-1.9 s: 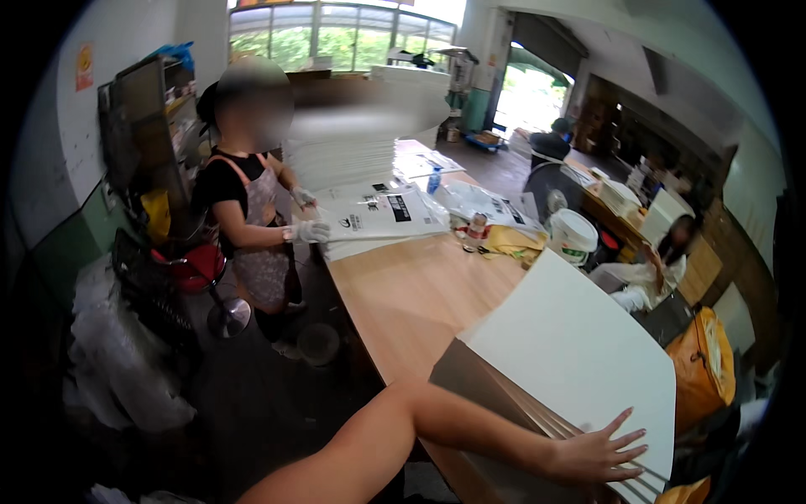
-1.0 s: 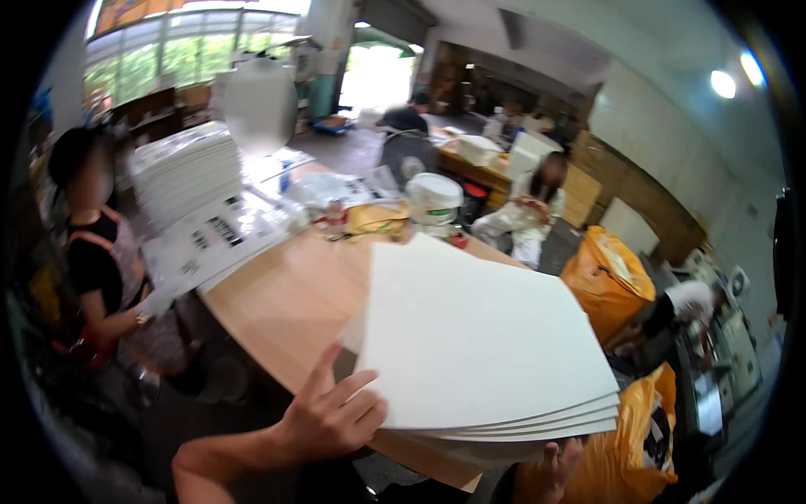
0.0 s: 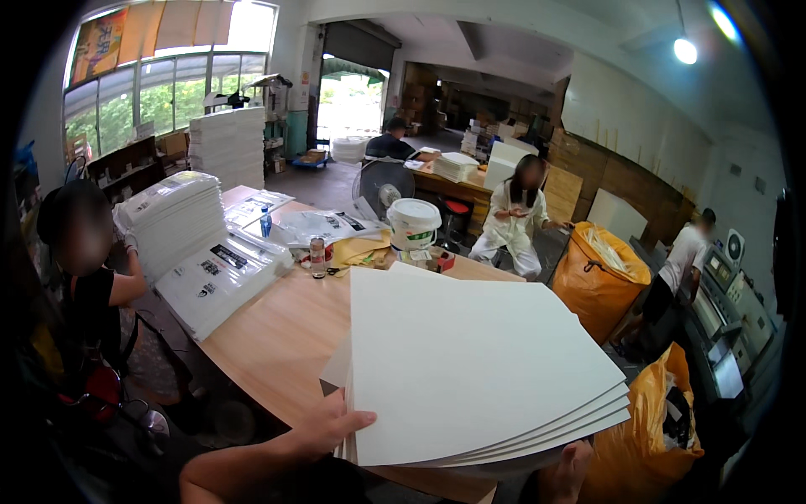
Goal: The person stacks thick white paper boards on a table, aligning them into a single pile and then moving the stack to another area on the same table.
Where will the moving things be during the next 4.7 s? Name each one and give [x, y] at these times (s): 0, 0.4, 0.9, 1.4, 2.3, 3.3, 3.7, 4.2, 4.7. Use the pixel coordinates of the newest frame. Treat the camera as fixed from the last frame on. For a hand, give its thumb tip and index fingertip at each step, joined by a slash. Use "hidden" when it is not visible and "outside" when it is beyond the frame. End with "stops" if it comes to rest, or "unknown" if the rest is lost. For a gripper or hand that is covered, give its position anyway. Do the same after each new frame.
bunch of white paper boards: [469, 372] [416, 358] [246, 339] [267, 389] [311, 340] stops
bunch of white paper boards: hidden hidden hidden hidden hidden hidden [484, 353] [498, 364] [501, 360]
left hand: [374, 416]/[376, 392] [331, 430]/[328, 395] [212, 430]/[208, 412] [248, 460]/[242, 450] [272, 375]/[277, 358] [545, 424]/[555, 417] [544, 420]/[549, 416] [547, 419]/[553, 400] [533, 434]/[557, 400]
right hand: [569, 445]/[557, 443] [533, 417]/[541, 396] [279, 365]/[292, 345] [317, 425]/[329, 419] [599, 470]/[587, 469] [587, 437]/[580, 418] [586, 440]/[590, 455] [598, 399]/[595, 422] [611, 394]/[601, 419]

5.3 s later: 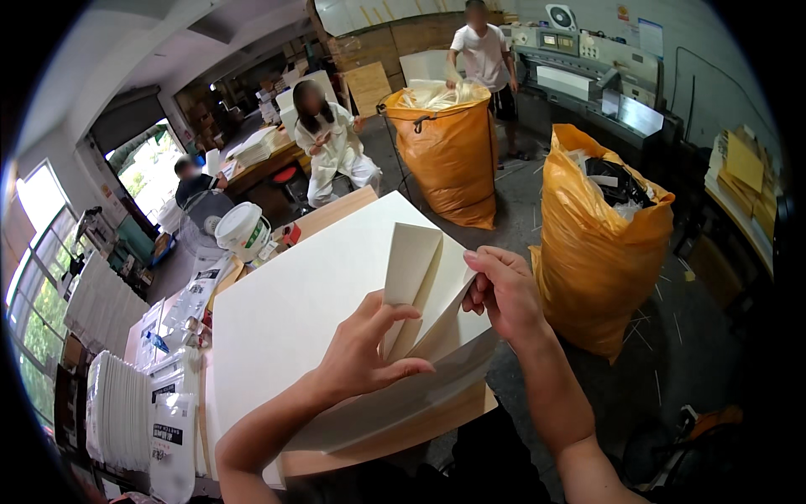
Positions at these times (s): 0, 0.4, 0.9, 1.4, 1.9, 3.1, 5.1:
left hand: [418, 351]/[419, 317] [410, 347]/[417, 310] [419, 356]/[423, 316] [420, 358]/[430, 318] [427, 362]/[447, 318] [432, 359]/[432, 309] [410, 339]/[429, 303]
right hand: [470, 250]/[484, 283] [487, 244]/[493, 282] [469, 253]/[479, 282] [468, 259]/[484, 286] [449, 363]/[443, 341] [470, 261]/[485, 293] [469, 269]/[483, 299]

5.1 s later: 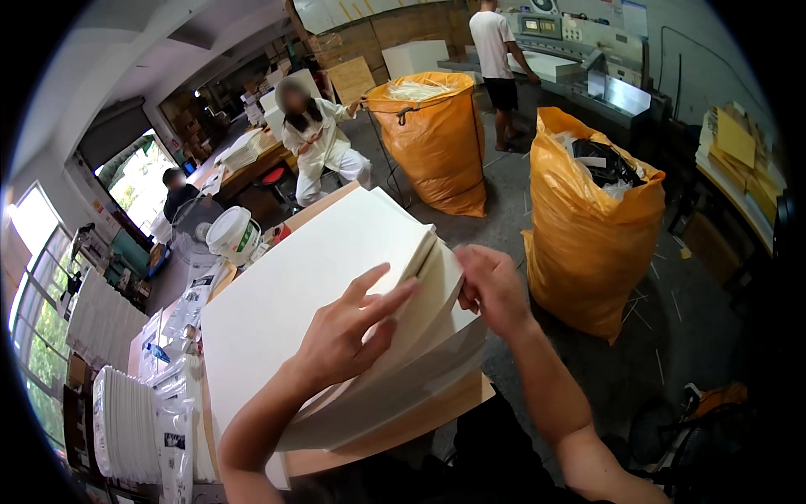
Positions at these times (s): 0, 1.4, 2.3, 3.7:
left hand: [396, 331]/[412, 295] [420, 335]/[406, 271] [419, 352]/[420, 301] [396, 329]/[423, 293]
right hand: [452, 258]/[468, 287] [483, 305]/[491, 302] [457, 259]/[471, 287] [463, 260]/[474, 294]

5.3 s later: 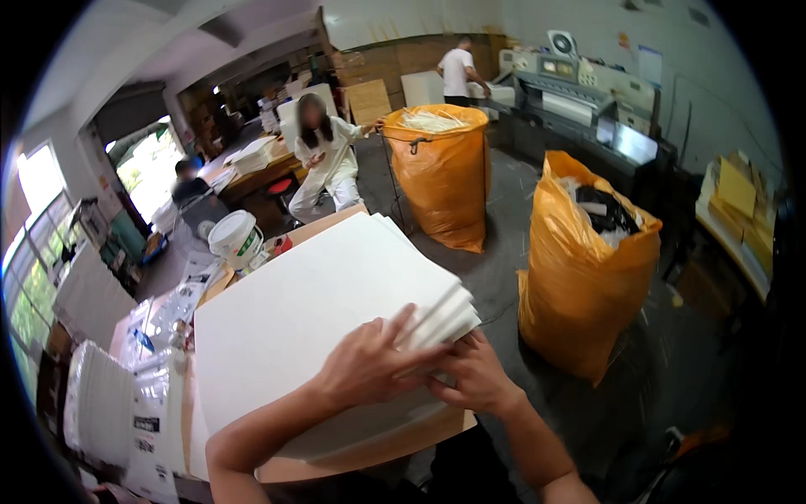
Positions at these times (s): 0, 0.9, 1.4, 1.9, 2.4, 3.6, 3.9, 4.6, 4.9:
left hand: [414, 375]/[441, 335] [426, 356]/[435, 303] [412, 354]/[429, 326] [417, 375]/[429, 328] [407, 366]/[429, 326] [398, 356]/[420, 329] [409, 370]/[422, 333] [412, 372]/[426, 334] [413, 371]/[432, 332]
right hand: [431, 377]/[429, 360] [482, 332]/[500, 343] [460, 300]/[470, 326] [462, 295]/[473, 321] [471, 294]/[472, 326] [456, 301]/[463, 327] [462, 298]/[467, 323] [468, 297]/[470, 322] [437, 366]/[437, 353]

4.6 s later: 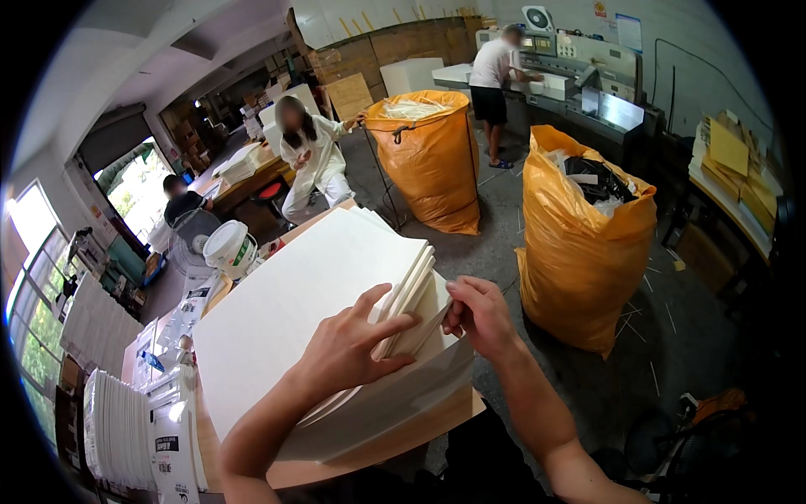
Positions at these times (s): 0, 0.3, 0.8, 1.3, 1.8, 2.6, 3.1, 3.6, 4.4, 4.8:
bunch of white paper boards: [306, 318] [311, 319] [299, 331] [285, 358] [286, 377] [199, 424] [233, 478] [243, 467] [213, 442] [213, 442]
left hand: [405, 363]/[415, 323] [406, 362]/[420, 321] [383, 368]/[372, 319] [257, 450]/[248, 443] [270, 469]/[299, 435] outside/[238, 491] outside outside [212, 468]/[212, 446] [216, 440]/[216, 423]
right hand: [454, 282]/[459, 306] [430, 354]/[428, 341] [424, 380]/[416, 351] [428, 368]/[435, 335] [385, 368]/[386, 337] [282, 399]/[278, 367] [271, 459]/[271, 442] [327, 475]/[331, 468] [508, 311]/[494, 302] [449, 319]/[450, 291]

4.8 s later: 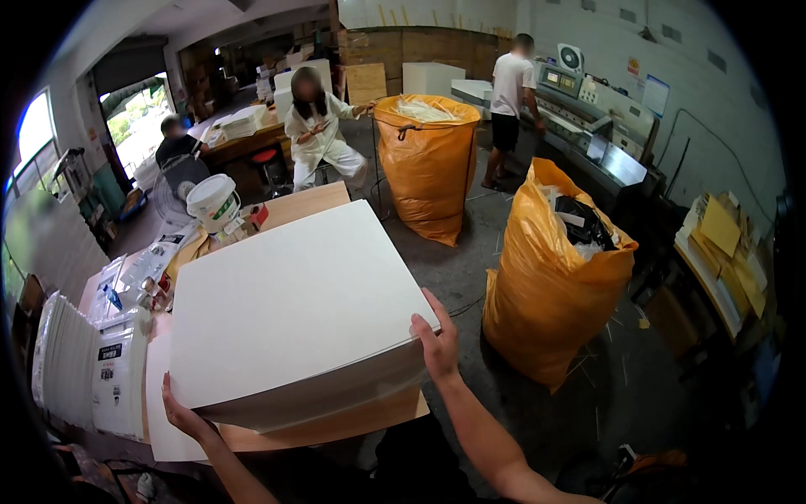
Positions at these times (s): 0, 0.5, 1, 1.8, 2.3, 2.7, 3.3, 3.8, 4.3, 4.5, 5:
left hand: [162, 389]/[165, 372] [155, 390]/[162, 373] [158, 393]/[168, 375] [369, 370]/[360, 333] [370, 358]/[359, 338] [356, 334]/[356, 330] [363, 331]/[360, 328] [368, 331]/[364, 329] [363, 322]/[359, 312] [360, 326]/[356, 312] [364, 357]/[353, 310]
right hand: [416, 317]/[422, 291] [418, 313]/[423, 293] [438, 305]/[429, 292] [442, 309]/[433, 296] [442, 322]/[453, 333] [439, 321]/[463, 338] [450, 316]/[468, 332] [452, 319]/[473, 334] [450, 287]/[458, 306] [441, 272]/[444, 296] [422, 265]/[431, 293]

